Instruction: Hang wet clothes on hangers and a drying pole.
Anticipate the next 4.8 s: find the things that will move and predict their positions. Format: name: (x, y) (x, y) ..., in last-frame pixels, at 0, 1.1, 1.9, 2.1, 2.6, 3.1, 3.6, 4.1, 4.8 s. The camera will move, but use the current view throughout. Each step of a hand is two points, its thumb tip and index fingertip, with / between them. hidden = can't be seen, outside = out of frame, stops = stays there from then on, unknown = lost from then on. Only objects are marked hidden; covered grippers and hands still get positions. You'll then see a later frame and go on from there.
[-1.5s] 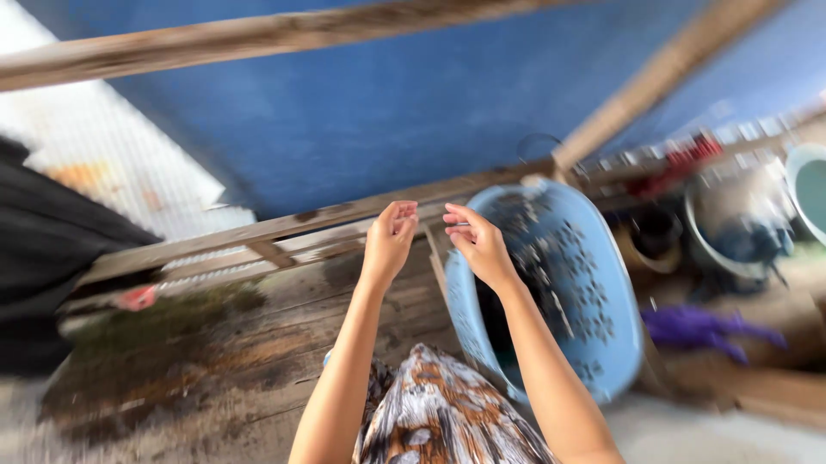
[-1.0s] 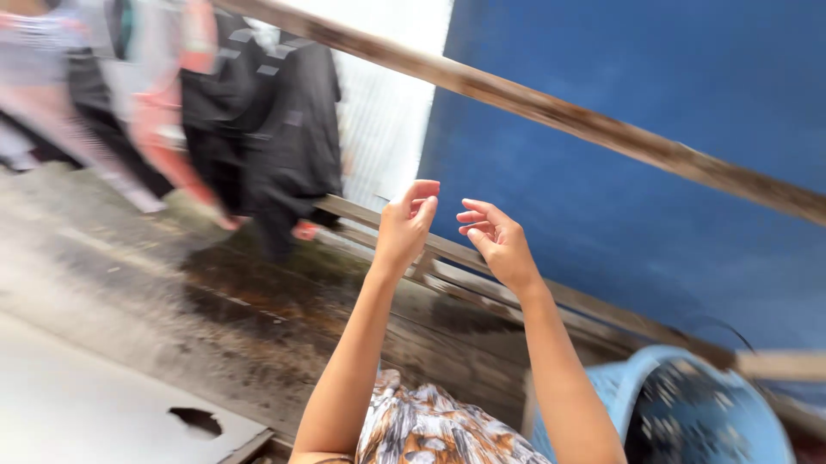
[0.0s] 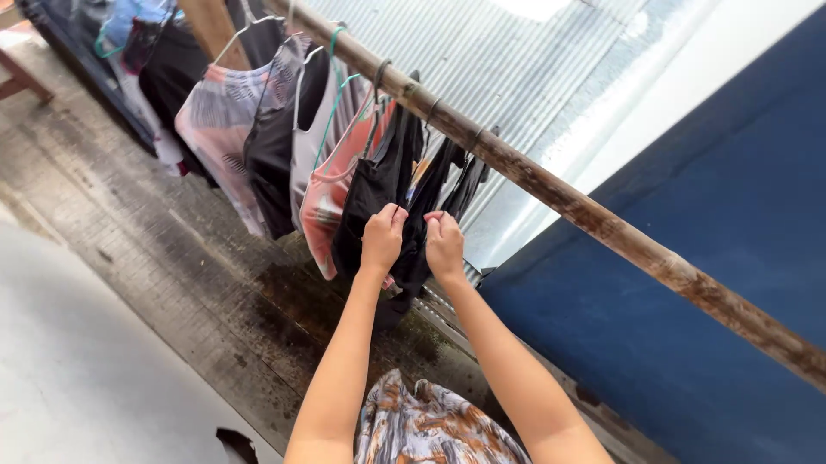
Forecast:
dark gray shirt with red-white tag on hanger: (421, 206) (539, 254) (642, 344) (653, 347) (651, 334) (639, 330) (637, 357) (699, 392) (789, 406)
black shirt on twisted wire hanger: (461, 196) (601, 310) (786, 417) (795, 421) outside stops
left hand: (402, 210)/(400, 212) (550, 260)/(557, 252) (726, 351)/(725, 338) (742, 356)/(741, 346) (724, 355)/(730, 350) (579, 341)/(583, 335) (561, 325)/(540, 308) (620, 333)/(614, 315) (705, 385)/(713, 365)
right hand: (434, 215)/(429, 216) (677, 318)/(665, 317) (820, 390)/(810, 380) (805, 393)/(807, 374) (787, 381)/(791, 359) (689, 361)/(643, 355) (635, 368)/(605, 354) (654, 368)/(635, 356) (702, 376)/(707, 343)

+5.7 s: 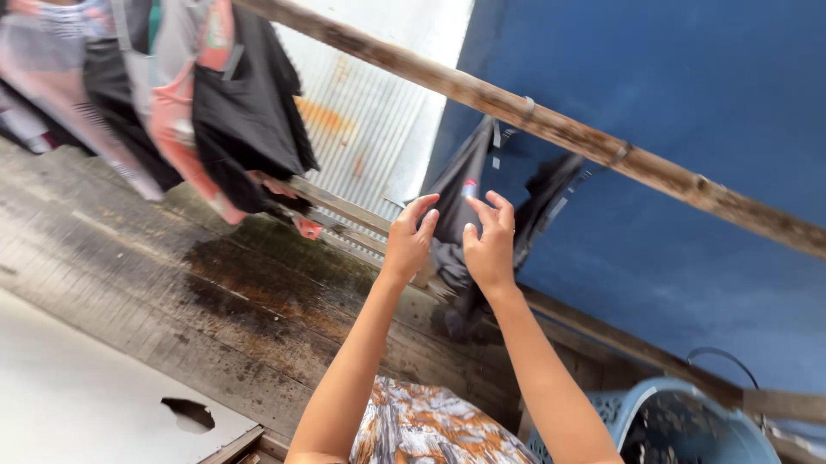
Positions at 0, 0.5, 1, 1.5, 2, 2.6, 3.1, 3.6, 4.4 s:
black shirt on gray plastic hanger: (252, 122) (252, 122) (252, 122) (162, 148) (254, 175) (301, 181) (304, 184) (297, 202) (297, 202)
coral-pink shirt on teal hanger: (181, 135) (181, 135) (181, 135) (145, 129) (217, 125) (268, 151) (272, 154) (257, 178) (257, 178)
light gray shirt on white hanger: (145, 77) (145, 77) (145, 77) (145, 77) (145, 77) (145, 77) (145, 77) (145, 77) (149, 139)
left hand: (436, 209)/(435, 193) (258, 188)/(260, 174) (174, 176)/(152, 154) (166, 167)/(173, 169) (218, 166)/(222, 165) (253, 177)/(258, 178) (256, 187)/(259, 176) (234, 189)/(234, 173) (91, 165)/(67, 143)
right hand: (471, 224)/(472, 197) (309, 190)/(302, 171) (201, 164)/(234, 141) (229, 167)/(235, 152) (302, 176)/(312, 161) (326, 181)/(327, 173) (324, 190)/(342, 157) (290, 189)/(284, 154) (122, 140)/(144, 126)

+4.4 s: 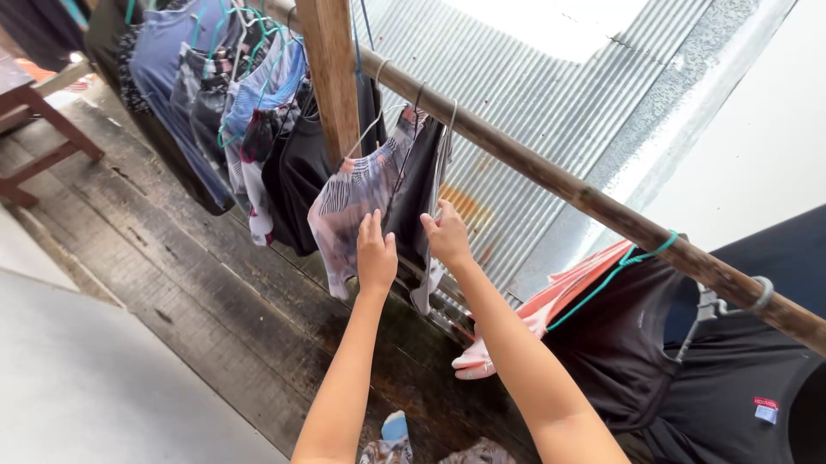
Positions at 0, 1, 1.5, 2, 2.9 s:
light gray shirt on white hanger: (435, 213) (474, 269) (527, 269) stops
black shirt on thin black hanger: (410, 200) (461, 216) (470, 236) stops
left hand: (390, 233)/(376, 208) (424, 252)/(424, 241) (423, 271)/(417, 250) (406, 321)/(406, 304) outside/(551, 455)
right hand: (424, 214)/(438, 201) (493, 266)/(488, 266) (489, 289)/(489, 268) (465, 314)/(460, 298) (596, 420)/(578, 398)

